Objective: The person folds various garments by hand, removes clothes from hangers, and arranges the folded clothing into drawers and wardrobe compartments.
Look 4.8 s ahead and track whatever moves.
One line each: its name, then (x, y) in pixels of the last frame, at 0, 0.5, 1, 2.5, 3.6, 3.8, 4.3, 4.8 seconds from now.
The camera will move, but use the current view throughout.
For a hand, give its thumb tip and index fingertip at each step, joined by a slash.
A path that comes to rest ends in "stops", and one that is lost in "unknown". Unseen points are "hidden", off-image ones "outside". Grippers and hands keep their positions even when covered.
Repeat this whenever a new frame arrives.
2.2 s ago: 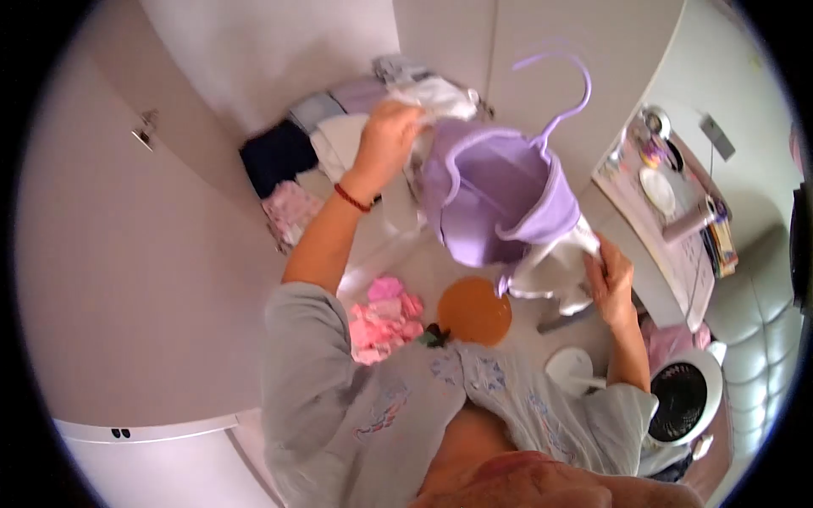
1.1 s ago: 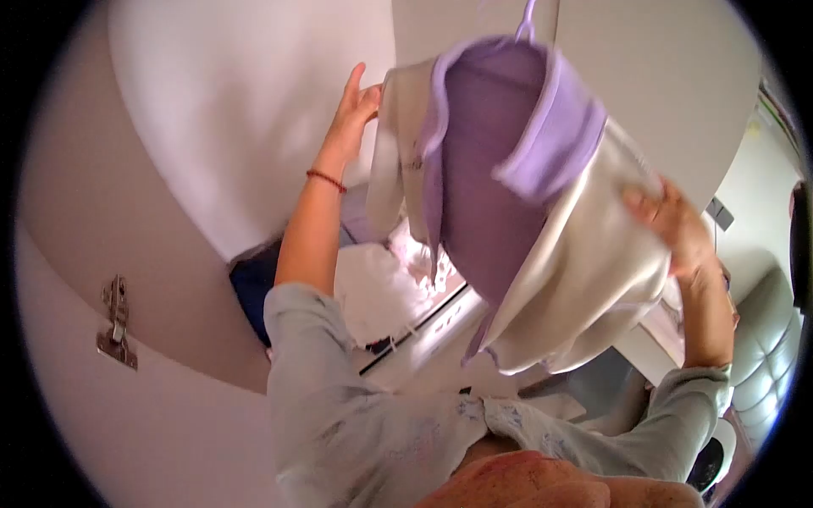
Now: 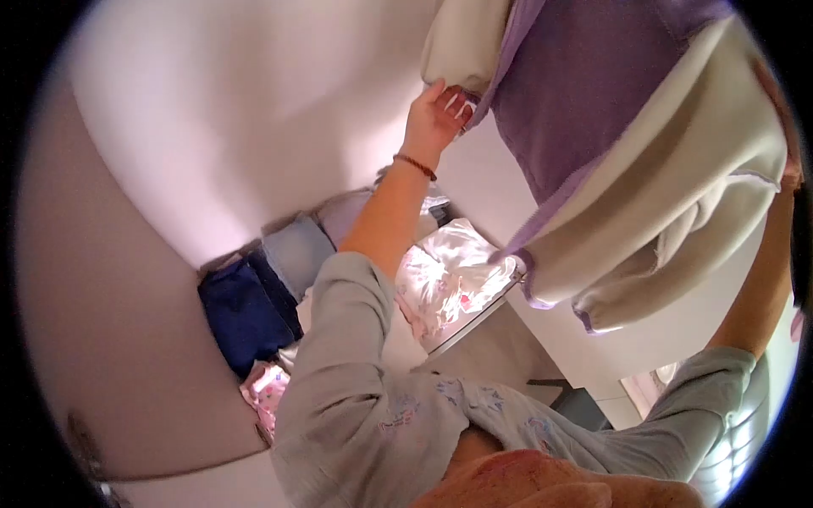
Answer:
cream and purple jacket on a hanger: (610, 133) (611, 126) (628, 63) outside (557, 42) (556, 62) (556, 62) hidden
left hand: (436, 76)/(445, 78) (408, 39)/(416, 39) (445, 17)/(447, 17) outside (429, 52)/(430, 51) (457, 119)/(459, 120) (438, 336)/(437, 346) (435, 420)/(431, 421)

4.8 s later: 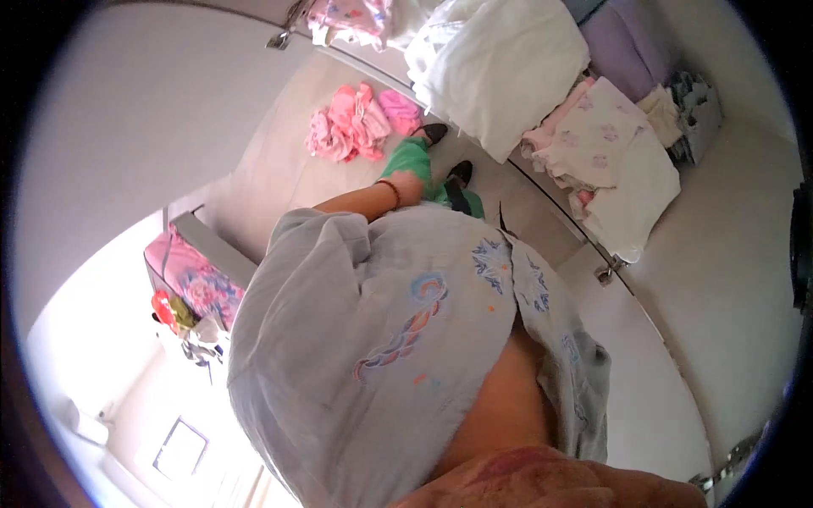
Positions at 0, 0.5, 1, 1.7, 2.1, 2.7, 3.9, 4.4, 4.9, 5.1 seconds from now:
pink Hello Kitty garment: (328, 135) (328, 135) (328, 135) (328, 135) (328, 135) (328, 135) (349, 119) (416, 140) (407, 165) (405, 178)
left hand: (421, 187)/(419, 183) (379, 230)/(374, 229) (347, 212)/(345, 214) (407, 159)/(406, 158) (447, 145)/(454, 141) (383, 108)/(383, 103) (352, 159)/(355, 151) (366, 158)/(369, 136) (409, 160)/(397, 126) (414, 176)/(402, 144)
right hand: (487, 228)/(489, 225) (486, 243)/(487, 240) (446, 278)/(448, 276) (437, 204)/(438, 205) (449, 146)/(449, 145) (400, 121)/(398, 118) (364, 100)/(360, 106) (445, 125)/(444, 112) (433, 152)/(435, 140) (429, 161)/(428, 148)

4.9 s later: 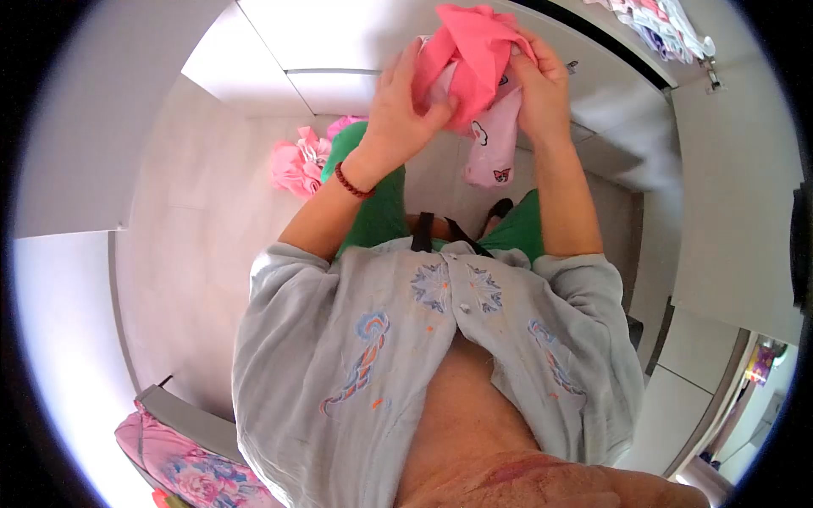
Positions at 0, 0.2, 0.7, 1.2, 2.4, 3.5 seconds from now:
pink Hello Kitty garment: (476, 83) (498, 82) (481, 100) (513, 113) (504, 118) (544, 144)
left hand: (457, 106)/(419, 39) (491, 110)/(459, 27) (498, 31)/(520, 23) (576, 77)/(543, 67) (464, 55)/(493, 35) (471, 83)/(548, 59)
right hand: (511, 41)/(504, 21) (524, 38)/(513, 14) (549, 67)/(548, 54) (560, 92)/(559, 67) (651, 68)/(648, 56) (665, 86)/(661, 81)

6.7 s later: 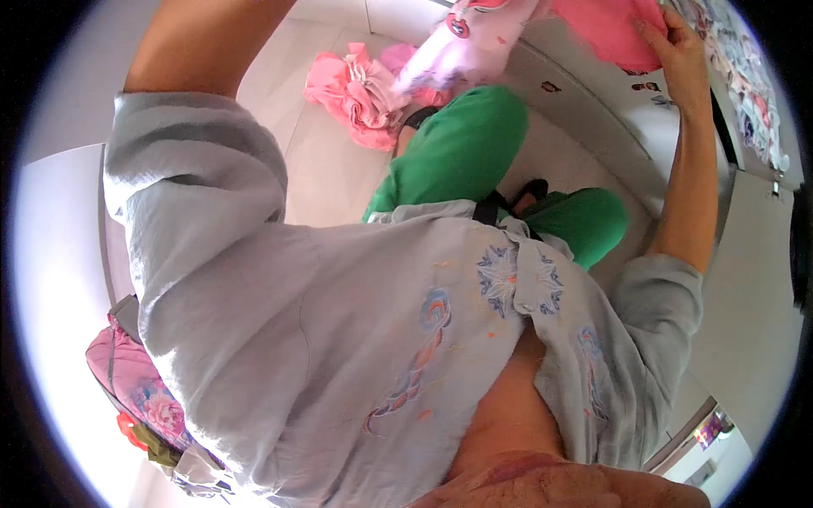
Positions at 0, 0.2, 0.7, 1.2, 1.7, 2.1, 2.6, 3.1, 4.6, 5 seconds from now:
pink Hello Kitty garment: hidden hidden hidden (576, 78) (592, 222) (536, 218) (499, 187) (494, 137) (477, 81) (529, 50)

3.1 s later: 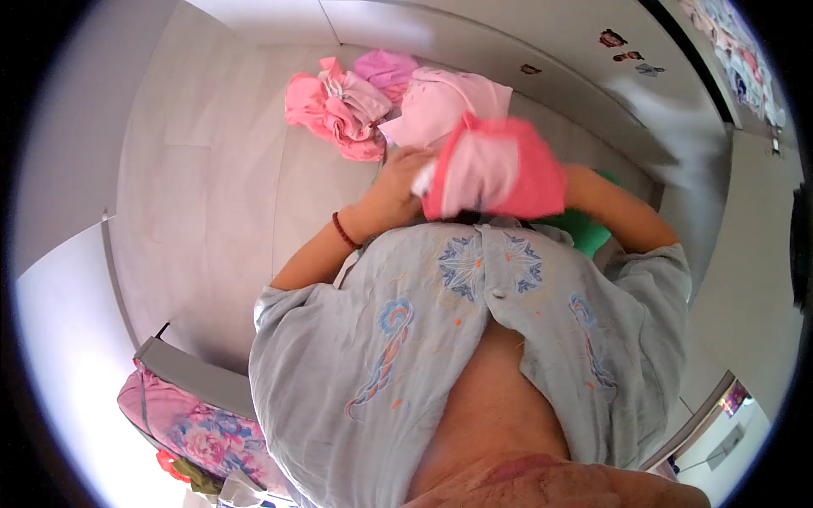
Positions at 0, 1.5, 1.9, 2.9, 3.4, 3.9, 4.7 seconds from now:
pink Hello Kitty garment: (464, 140) (438, 83) (472, 54) (504, 132) (462, 159) (479, 101) (462, 82)
left hand: (437, 196)/(449, 170) (412, 88)/(410, 67) outside (431, 13)/(506, 27) (438, 110)/(456, 97) (460, 75)/(466, 70) (454, 76)/(455, 55)
right hand: (479, 192)/(457, 158) (479, 92)/(472, 67) outside (658, 34)/(590, 5) (505, 106)/(487, 90) (518, 80)/(528, 60) (508, 87)/(516, 61)

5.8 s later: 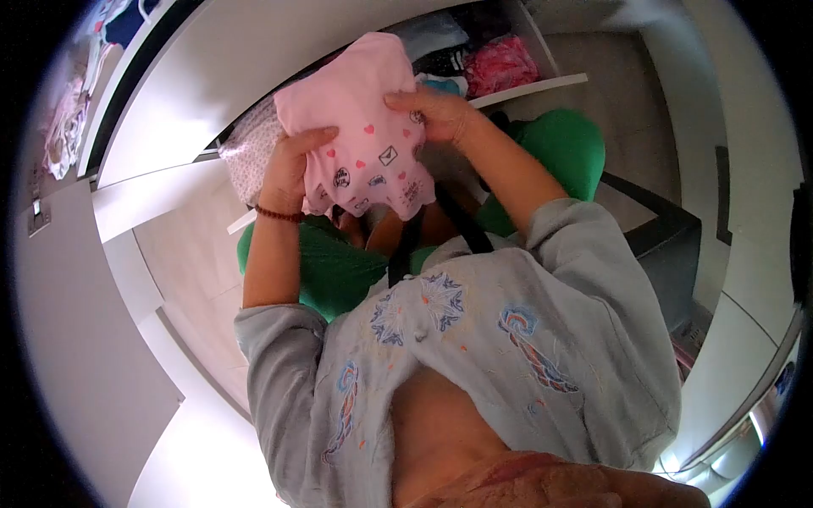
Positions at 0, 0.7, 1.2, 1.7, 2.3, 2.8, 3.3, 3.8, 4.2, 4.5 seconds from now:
pink Hello Kitty garment: (358, 127) (489, 68) (500, 44) (446, 58) (503, 28) (500, 52) (496, 49) (535, 47) stops
salmon pink garment: (283, 208) (283, 208) (283, 208) (283, 208) (283, 208) (283, 208) (283, 208) (283, 208) (313, 223) (323, 216)
left hand: (330, 127)/(335, 107) (447, 44)/(457, 35) (467, 13)/(489, 37) (432, 38)/(434, 30) (498, 20)/(497, 11) (485, 82)/(494, 66) (504, 74)/(503, 57) (287, 152)/(289, 142) (313, 245)/(318, 244) (322, 239)/(324, 243)
right hand: (387, 89)/(368, 89) (530, 24)/(522, 22) (500, 37)/(499, 29) (487, 60)/(481, 54) (498, 32)/(513, 16) (493, 64)/(501, 57) (503, 72)/(506, 64) (382, 114)/(376, 102) (288, 273)/(277, 272) (294, 283)/(283, 279)

